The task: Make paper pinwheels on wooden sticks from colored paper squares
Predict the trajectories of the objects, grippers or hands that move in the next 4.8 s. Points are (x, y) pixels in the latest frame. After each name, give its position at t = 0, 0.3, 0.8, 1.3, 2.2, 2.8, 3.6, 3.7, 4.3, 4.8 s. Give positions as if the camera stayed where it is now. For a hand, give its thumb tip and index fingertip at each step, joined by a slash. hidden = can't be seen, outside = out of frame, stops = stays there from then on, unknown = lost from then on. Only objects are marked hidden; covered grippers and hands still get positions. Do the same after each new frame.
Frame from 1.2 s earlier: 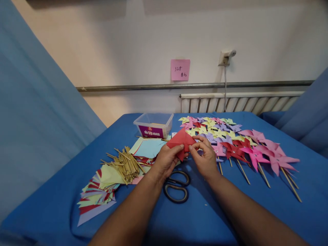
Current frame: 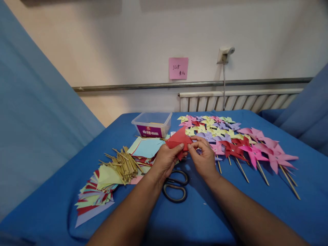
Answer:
red paper square: (180, 141) (180, 141) (180, 140) (186, 151) (185, 145) (177, 141) (178, 141) (178, 140) (181, 142) (182, 143)
left hand: (187, 145)/(186, 141) (187, 145)/(186, 141) (186, 145)/(184, 144) (186, 158)/(187, 157) (188, 149)/(184, 151) (177, 144)/(177, 140) (178, 144)/(179, 141) (178, 144)/(178, 141) (184, 147)/(183, 148) (186, 148)/(185, 147)
right hand: (190, 146)/(190, 150) (190, 146)/(189, 150) (191, 145)/(191, 144) (185, 154)/(186, 142) (188, 145)/(191, 142) (190, 153)/(184, 143) (188, 150)/(185, 147) (187, 150)/(184, 148) (189, 149)/(189, 154) (191, 147)/(192, 152)

